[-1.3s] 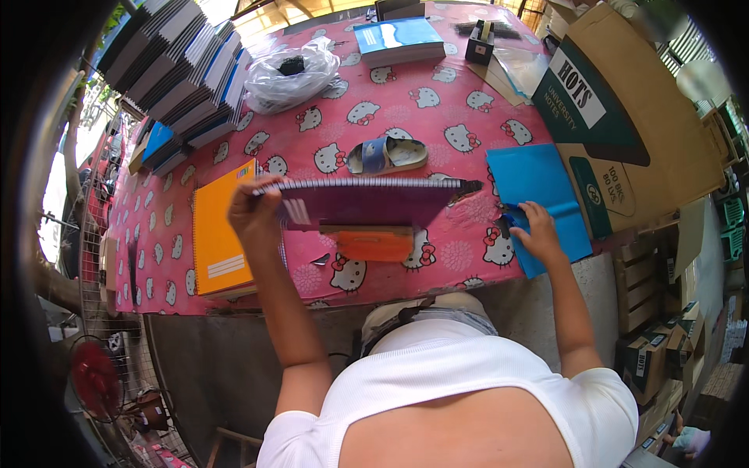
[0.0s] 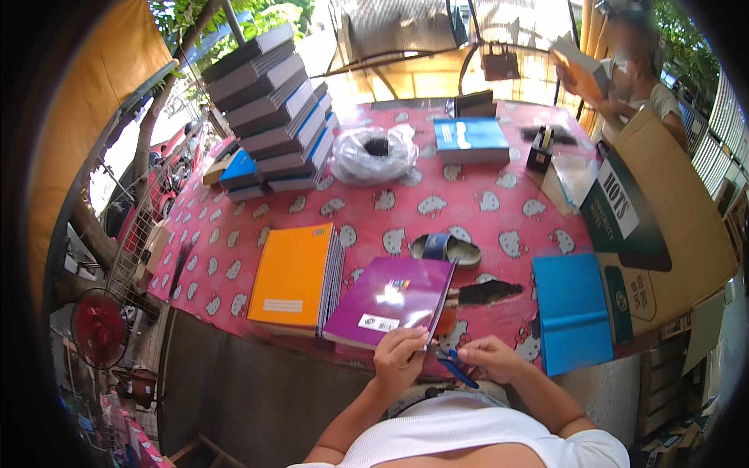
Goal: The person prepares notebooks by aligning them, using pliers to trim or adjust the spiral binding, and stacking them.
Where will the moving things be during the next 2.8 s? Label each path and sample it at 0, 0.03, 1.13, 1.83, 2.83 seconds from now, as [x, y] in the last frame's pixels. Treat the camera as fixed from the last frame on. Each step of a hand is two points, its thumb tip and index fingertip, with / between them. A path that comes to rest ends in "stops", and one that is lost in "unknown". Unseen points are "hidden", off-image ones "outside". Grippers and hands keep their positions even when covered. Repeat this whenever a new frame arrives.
purple spiral notebook: [392, 303] [393, 301] [305, 272] [299, 273] [299, 273]
blue-handled pliers: [454, 366] [456, 361] hidden [506, 342] [506, 342]
flattened HOTS cardboard box: [655, 228] [655, 228] [655, 228] [655, 228] [711, 312]
left hand: [424, 341]/[427, 335] [425, 340]/[428, 334] [239, 314]/[253, 296] [227, 270]/[224, 261] [595, 345]/[594, 320]
right hand: [462, 354]/[453, 356] [463, 355]/[457, 352] [336, 232]/[337, 217] [489, 253]/[505, 233] [716, 381]/[720, 375]

